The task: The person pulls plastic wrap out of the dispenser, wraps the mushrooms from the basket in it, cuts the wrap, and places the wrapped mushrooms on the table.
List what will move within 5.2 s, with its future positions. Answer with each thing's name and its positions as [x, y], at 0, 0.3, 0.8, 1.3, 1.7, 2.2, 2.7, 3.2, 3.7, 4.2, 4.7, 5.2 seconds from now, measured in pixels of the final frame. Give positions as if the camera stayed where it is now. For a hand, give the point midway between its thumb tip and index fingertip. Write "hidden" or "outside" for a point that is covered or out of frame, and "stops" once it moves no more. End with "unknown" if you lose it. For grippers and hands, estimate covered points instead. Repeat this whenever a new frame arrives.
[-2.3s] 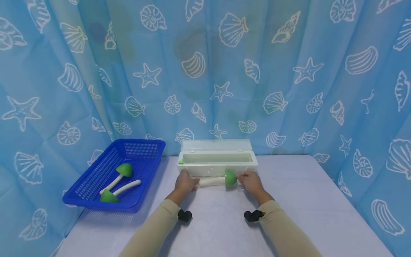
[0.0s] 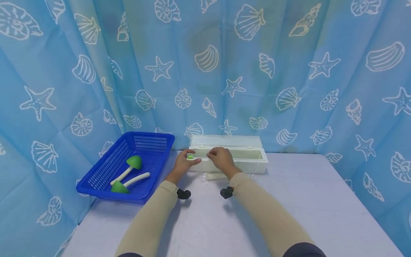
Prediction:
small green slide cutter: [190, 156] [190, 156] [191, 156] [191, 156] [192, 156] hidden hidden hidden hidden [263, 159] hidden hidden
right hand: [211, 154] [204, 155] [196, 157] [196, 157] [198, 156] [205, 156] [218, 157] [230, 157] [258, 156] [263, 156] [257, 160] [253, 160]

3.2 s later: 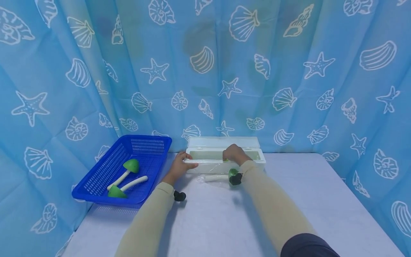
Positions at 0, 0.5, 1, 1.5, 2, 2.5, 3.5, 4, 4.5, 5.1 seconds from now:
green-capped toy mushroom: [223, 177] [223, 177] [223, 177] [223, 177] [223, 177] [223, 177] [223, 177] [223, 177] [233, 181] [242, 177]
sheet of clear plastic wrap: [219, 179] [219, 179] [219, 179] [219, 179] [219, 179] [219, 179] [219, 179] [219, 179] [228, 181] [239, 178]
left hand: [198, 160] [198, 160] [198, 160] [198, 158] [201, 161] [200, 163] [200, 164] [199, 164] [202, 174] [222, 176]
right hand: [228, 158] [256, 157] [261, 157] [254, 160] [251, 161] [251, 159] [241, 168] [237, 169] [240, 166] [245, 166]

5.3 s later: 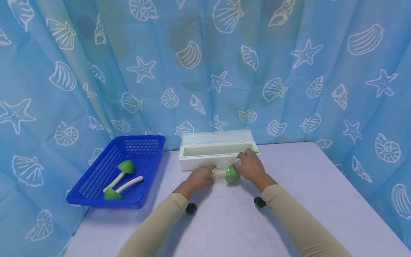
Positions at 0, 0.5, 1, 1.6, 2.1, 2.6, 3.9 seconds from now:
green-capped toy mushroom: [225, 173] [223, 175] [222, 174] [221, 174] [226, 174] [228, 170] [234, 170]
sheet of clear plastic wrap: [223, 174] [222, 177] [221, 177] [221, 179] [225, 181] [229, 179] [233, 171]
left hand: [217, 172] [214, 178] [216, 182] [220, 185] [226, 186] [228, 182] [229, 174]
right hand: [238, 160] [234, 171] [233, 167] [233, 164] [237, 163] [247, 158] [238, 155]

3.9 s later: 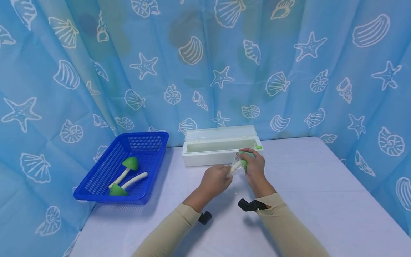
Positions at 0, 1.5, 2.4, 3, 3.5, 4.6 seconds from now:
green-capped toy mushroom: [238, 165] [237, 166] [231, 163] [230, 169] [231, 169] [236, 167]
sheet of clear plastic wrap: [237, 166] [237, 168] [231, 164] [229, 170] [231, 170] [236, 168]
left hand: [233, 169] [232, 181] [236, 173] [232, 181] [236, 183] [231, 177]
right hand: [241, 151] [238, 154] [231, 151] [229, 157] [232, 154] [240, 148]

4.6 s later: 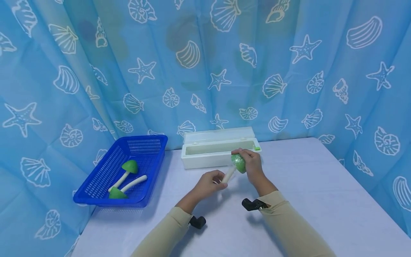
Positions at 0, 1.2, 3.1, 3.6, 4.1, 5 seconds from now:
green-capped toy mushroom: [234, 168] [262, 159] [309, 161] [302, 168] stops
small green slide cutter: [258, 148] [258, 148] [258, 148] [258, 148] [256, 148] [217, 152]
sheet of clear plastic wrap: [234, 169] [262, 161] [306, 163] [303, 170] stops
left hand: [229, 179] [208, 175] [187, 145] [187, 150] stops
right hand: [237, 149] [265, 158] [310, 157] [305, 149] [262, 144] [222, 154]

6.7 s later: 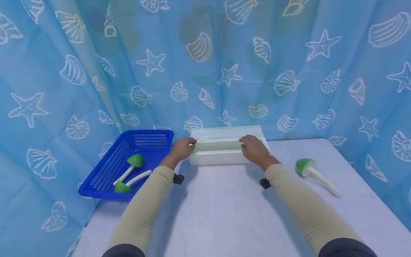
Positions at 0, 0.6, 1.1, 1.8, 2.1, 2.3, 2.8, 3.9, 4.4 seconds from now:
left hand: [200, 143] [206, 148] [212, 147] [216, 148] [215, 148] [215, 148] [218, 149] [219, 150] [217, 147]
right hand: [241, 143] [256, 141] [253, 143] [246, 146] [246, 148] [246, 148] [243, 148] [243, 141] [243, 140]

